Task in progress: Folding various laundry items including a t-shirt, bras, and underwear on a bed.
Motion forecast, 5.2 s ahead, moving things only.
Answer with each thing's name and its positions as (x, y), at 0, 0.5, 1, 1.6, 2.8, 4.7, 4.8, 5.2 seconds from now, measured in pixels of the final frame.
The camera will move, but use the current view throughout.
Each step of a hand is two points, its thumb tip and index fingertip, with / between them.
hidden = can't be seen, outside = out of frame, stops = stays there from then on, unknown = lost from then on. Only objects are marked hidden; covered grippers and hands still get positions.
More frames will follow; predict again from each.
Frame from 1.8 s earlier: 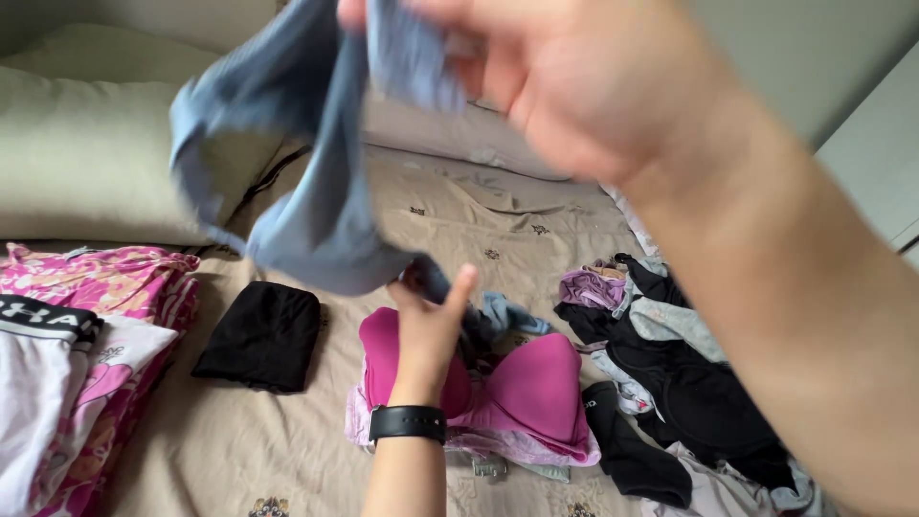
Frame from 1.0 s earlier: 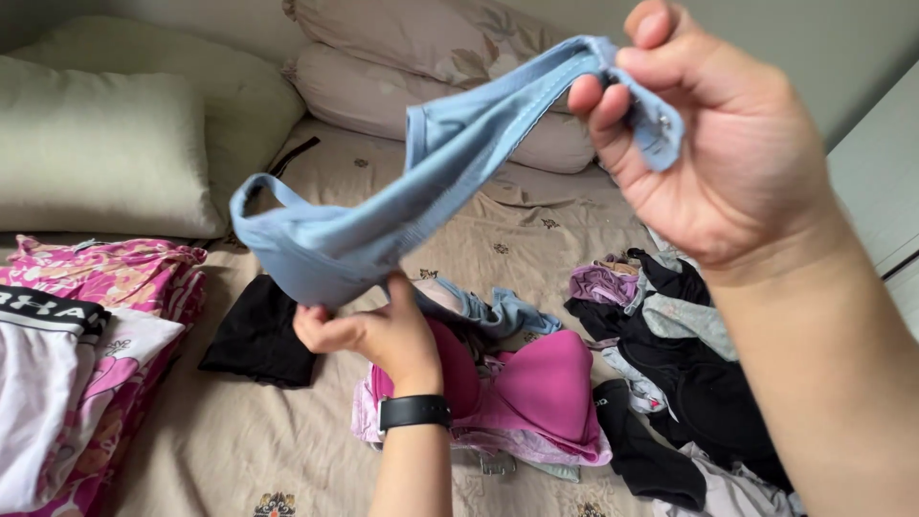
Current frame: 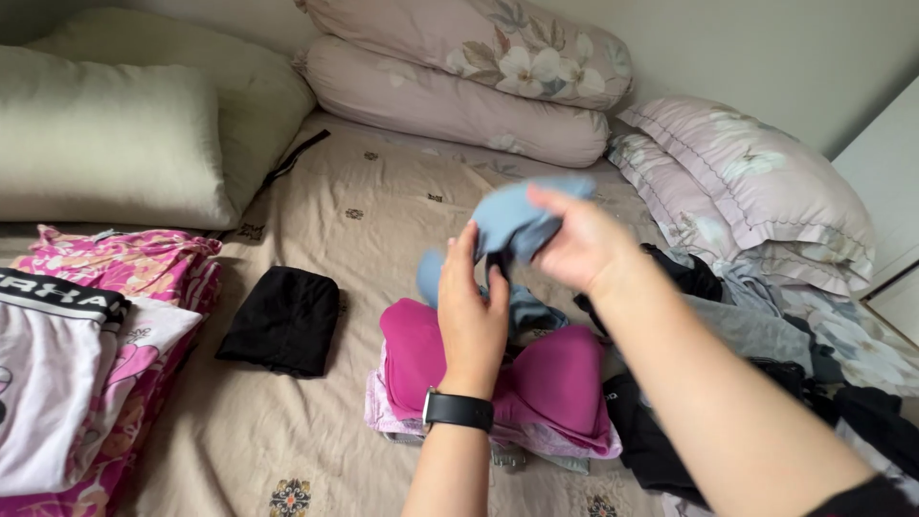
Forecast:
light blue bra: (503, 241) (614, 147) (607, 207) (533, 383) stops
mauve bra: hidden hidden hidden hidden hidden (660, 282) (670, 288) (669, 301)
bunch of black and grey laundry: (718, 345) (718, 345) (718, 345) (718, 345) outside (795, 259) (794, 268) (759, 319)
left hand: (491, 273)/(471, 226) (622, 328)/(559, 230) (422, 244)/(409, 212) (394, 347)/(372, 354) (332, 326)/(319, 320) unknown
right hand: (532, 191)/(512, 194) (764, 17)/(729, 2) (759, 137)/(720, 124) (604, 371)/(603, 356) (627, 352)/(649, 346) (781, 262)/(806, 277) (841, 279)/(874, 295) (739, 381)/(818, 377)

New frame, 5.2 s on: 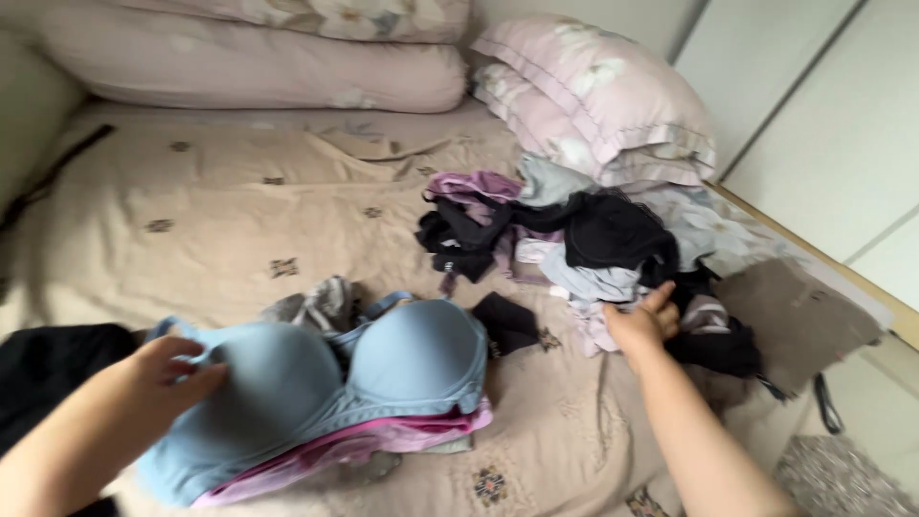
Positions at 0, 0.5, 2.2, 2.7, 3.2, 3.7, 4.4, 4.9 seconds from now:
mauve bra: (503, 251) (503, 251) (385, 155) hidden outside (15, 344) outside (80, 430)
bunch of black and grey laundry: (582, 251) (506, 466) stops
left hand: (219, 370)/(197, 362) (257, 354)/(235, 337) (363, 320)/(374, 285) (229, 258)/(223, 198) (221, 286)/(157, 181) outside outside (301, 327)/(303, 365)
right hand: (607, 303)/(670, 282) (521, 270)/(525, 261) unknown

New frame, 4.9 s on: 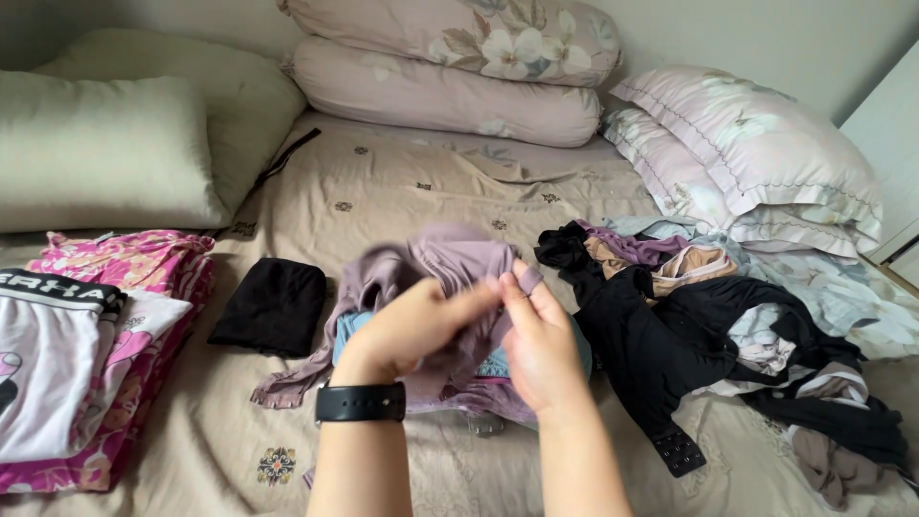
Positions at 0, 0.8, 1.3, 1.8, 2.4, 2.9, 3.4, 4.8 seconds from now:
mauve bra: (438, 280) (419, 270) (427, 269) (461, 276) (459, 267) (459, 267) (467, 267) (416, 279)
left hand: (486, 281)/(470, 317) (325, 216)/(344, 212) (347, 212)/(369, 215) (527, 309)/(525, 261) (508, 283)/(500, 265) (498, 286)/(499, 260) (466, 262)/(470, 263) (283, 211)/(315, 222)
right hand: (513, 282)/(507, 258) (703, 283)/(698, 287) (711, 277)/(704, 291) (636, 266)/(660, 266) (531, 298)/(531, 284) (551, 298)/(540, 289) (711, 277)/(678, 270) (838, 305)/(830, 300)

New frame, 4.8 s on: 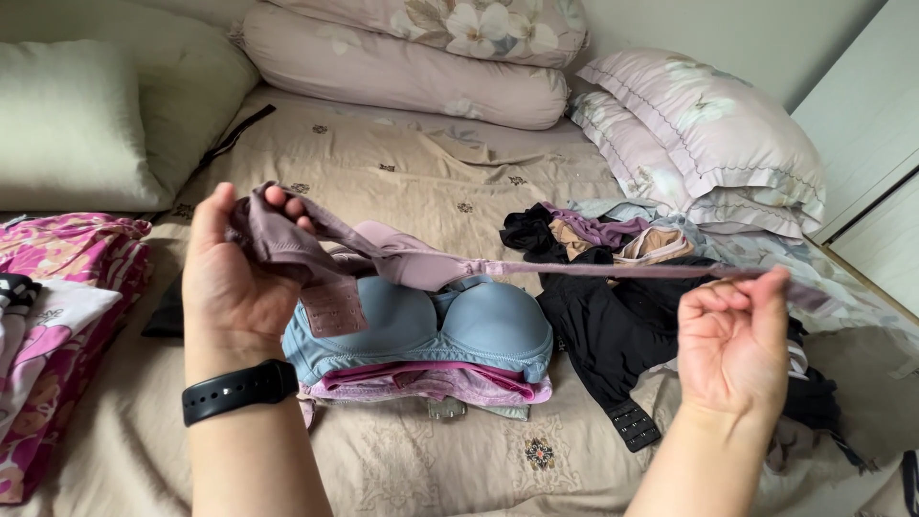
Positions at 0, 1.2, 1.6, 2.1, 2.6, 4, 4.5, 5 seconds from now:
mauve bra: (373, 258) (416, 241) (428, 270) (433, 241) (440, 243) (500, 265) (482, 291) (463, 282)
left hand: (222, 183)/(260, 197) (444, 233)/(447, 193) (453, 235)/(454, 213) (483, 260)/(444, 184) (484, 279)/(464, 191) (398, 206)/(394, 185) (342, 268)/(311, 256) (326, 285)/(319, 264)
right hand: (782, 283)/(776, 278) (510, 257)/(524, 225) (516, 255)/(525, 218) (526, 252)/(535, 232) (512, 257)/(523, 236) (668, 264)/(686, 244) (687, 334)/(685, 332) (621, 285)/(642, 260)

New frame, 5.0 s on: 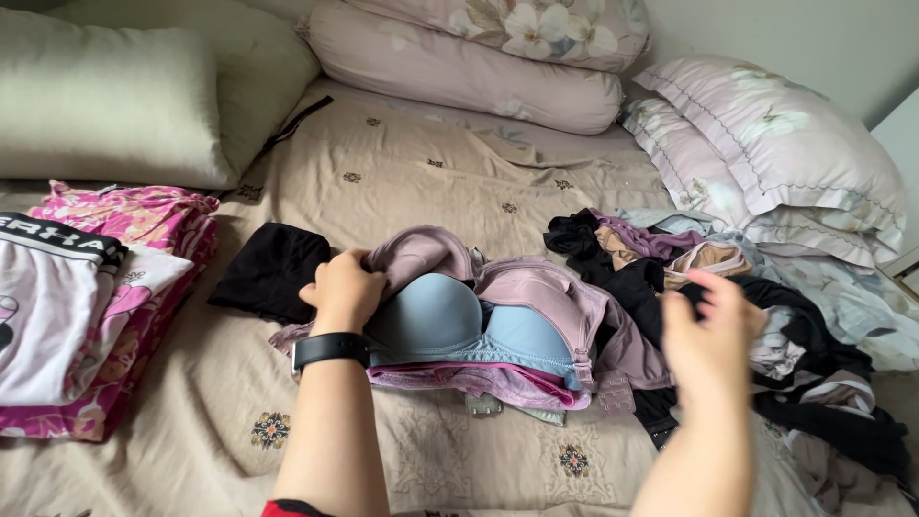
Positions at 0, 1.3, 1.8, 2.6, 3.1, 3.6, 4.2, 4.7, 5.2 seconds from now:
mauve bra: (510, 284) (589, 278) (646, 266) (627, 276) (641, 293) (634, 280) (610, 290) (619, 325) (674, 334)
left hand: (378, 277)/(373, 257) (506, 272)/(545, 252) (469, 259)/(485, 255) (371, 170)/(334, 111) (378, 158)/(319, 107) (561, 207)/(516, 127) (589, 218)/(556, 153) (485, 170)/(443, 111) (512, 184)/(474, 128)
right hand: (677, 300)/(700, 275) (578, 282)/(588, 263) (699, 269)/(709, 265) (706, 306)/(712, 260) (767, 275)/(823, 248) (723, 272)/(776, 277) (644, 284)/(680, 212) (679, 276)/(752, 216) (795, 271)/(846, 262)

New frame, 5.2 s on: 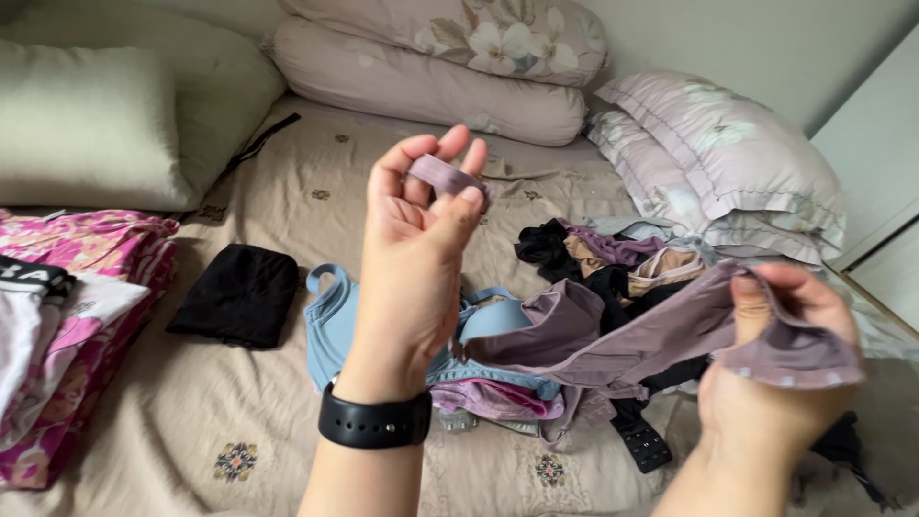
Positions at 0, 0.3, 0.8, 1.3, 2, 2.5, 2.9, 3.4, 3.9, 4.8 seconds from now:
mauve bra: (632, 342) (632, 338) (597, 323) (595, 321) (583, 330) (578, 336) (566, 339) (554, 336) (565, 332) (580, 339)
left hand: (473, 198)/(434, 142) (554, 219)/(522, 179) (564, 228)/(529, 188) (575, 249)/(550, 199) (558, 256)/(512, 221) (553, 258)/(510, 226) (550, 262)/(505, 228) (539, 274)/(503, 240) (565, 257)/(520, 229) (565, 248)/(516, 220)
right hand: (743, 278)/(788, 268) (709, 266)/(733, 254) (594, 287)/(614, 260) (604, 311)/(597, 298) (591, 316)/(584, 303) (580, 322)/(574, 310) (566, 315)/(569, 303) (559, 315)/(562, 298) (570, 299)/(600, 286) (592, 309)/(598, 303)

